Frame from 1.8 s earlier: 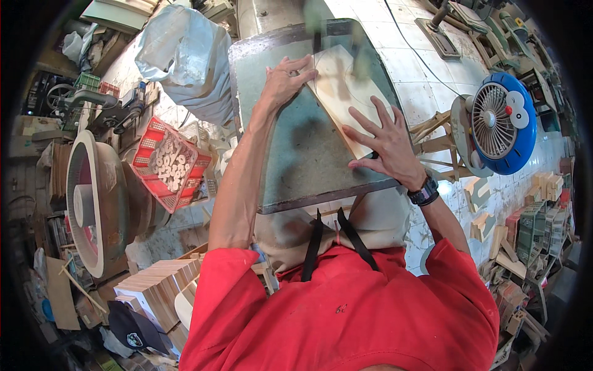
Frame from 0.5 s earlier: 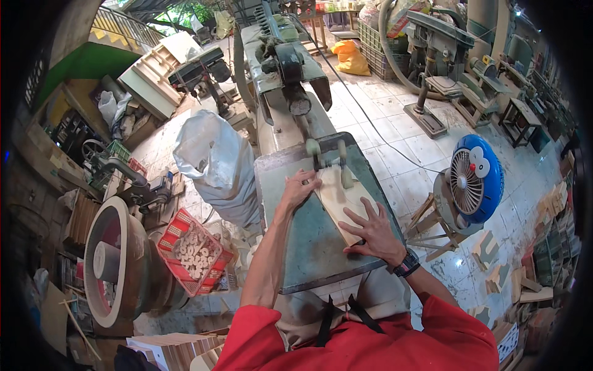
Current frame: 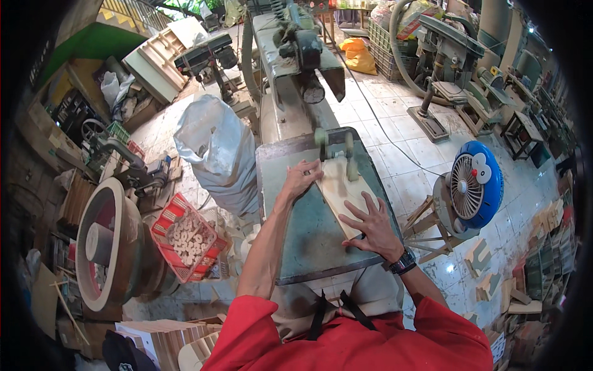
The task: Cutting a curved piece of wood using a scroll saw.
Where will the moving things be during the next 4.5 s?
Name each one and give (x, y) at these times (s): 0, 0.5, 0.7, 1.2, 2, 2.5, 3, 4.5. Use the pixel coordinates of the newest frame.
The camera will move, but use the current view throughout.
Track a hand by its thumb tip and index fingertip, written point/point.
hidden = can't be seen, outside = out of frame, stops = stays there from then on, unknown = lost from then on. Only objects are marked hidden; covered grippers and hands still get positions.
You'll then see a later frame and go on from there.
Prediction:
light wooden board with curved outline: (346, 197) (350, 194) (347, 193) (374, 220) (369, 221) (356, 227) (354, 220) (346, 199)
small curved wood offcut: hidden hidden (320, 165) (246, 233) hidden hidden hidden hidden
right hand: (343, 246)/(339, 216) (344, 245)/(342, 216) (345, 243)/(342, 215) (368, 269)/(367, 243) (361, 268)/(362, 242) (344, 279)/(350, 250) (348, 198)/(344, 183) (329, 183)/(322, 173)

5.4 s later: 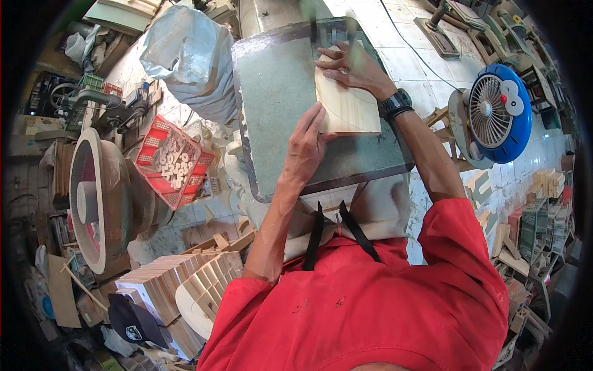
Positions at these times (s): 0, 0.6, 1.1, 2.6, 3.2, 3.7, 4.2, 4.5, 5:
left hand: (333, 133)/(325, 107) (331, 132)/(327, 107) (329, 132)/(327, 107) (327, 129)/(326, 105) (325, 128)/(327, 104) (327, 128)/(325, 104) (323, 127)/(324, 103) stops

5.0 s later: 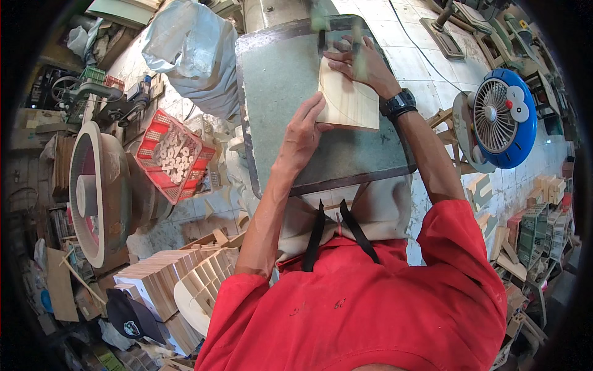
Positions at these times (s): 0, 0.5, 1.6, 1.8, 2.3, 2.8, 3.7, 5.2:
left hand: (321, 124)/(325, 99) (317, 122)/(325, 98) (319, 121)/(324, 95) (318, 120)/(323, 95) (314, 118)/(323, 94) (313, 117)/(323, 92) (316, 116)/(321, 90) (316, 111)/(320, 86)

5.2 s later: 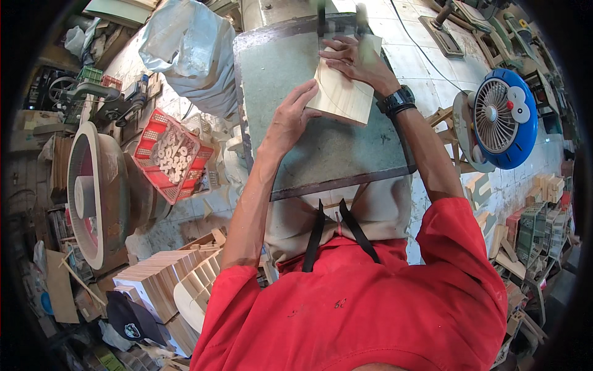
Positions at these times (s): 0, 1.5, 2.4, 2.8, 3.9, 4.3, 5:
left hand: (315, 111)/(318, 86) (329, 121)/(316, 95) (360, 123)/(311, 98) (361, 123)/(312, 97) (357, 122)/(309, 93) stops

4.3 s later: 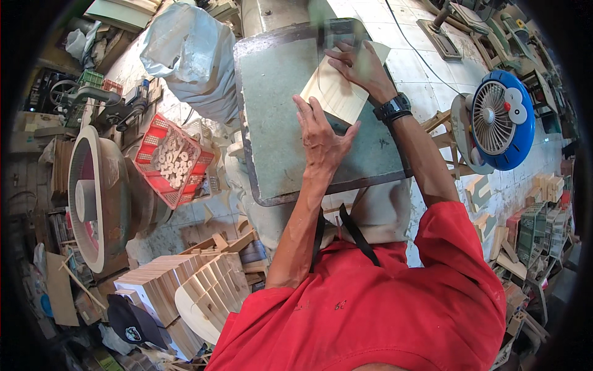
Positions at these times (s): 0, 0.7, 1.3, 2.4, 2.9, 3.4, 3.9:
right hand: (330, 63)/(326, 53) (333, 64)/(330, 53) (357, 127)/(337, 98) (353, 122)/(334, 95) stops

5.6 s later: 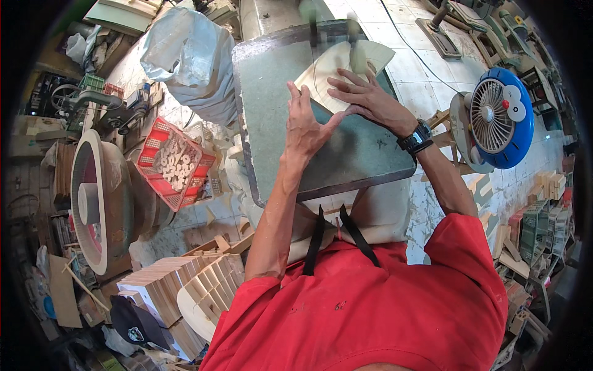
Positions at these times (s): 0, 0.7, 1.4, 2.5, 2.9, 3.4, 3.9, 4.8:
left hand: (342, 115)/(305, 85) (307, 88)/(302, 85) (309, 85)/(298, 77) (316, 81)/(297, 72) (315, 80)/(296, 71) (315, 79)/(295, 69) (316, 81)/(295, 68) (317, 77)/(297, 64)
right hand: (346, 115)/(327, 91) (344, 114)/(326, 91) (342, 112)/(325, 88) (341, 109)/(324, 86) (340, 108)/(323, 85) (339, 107)/(322, 83) (337, 105)/(322, 82) (336, 101)/(321, 80)

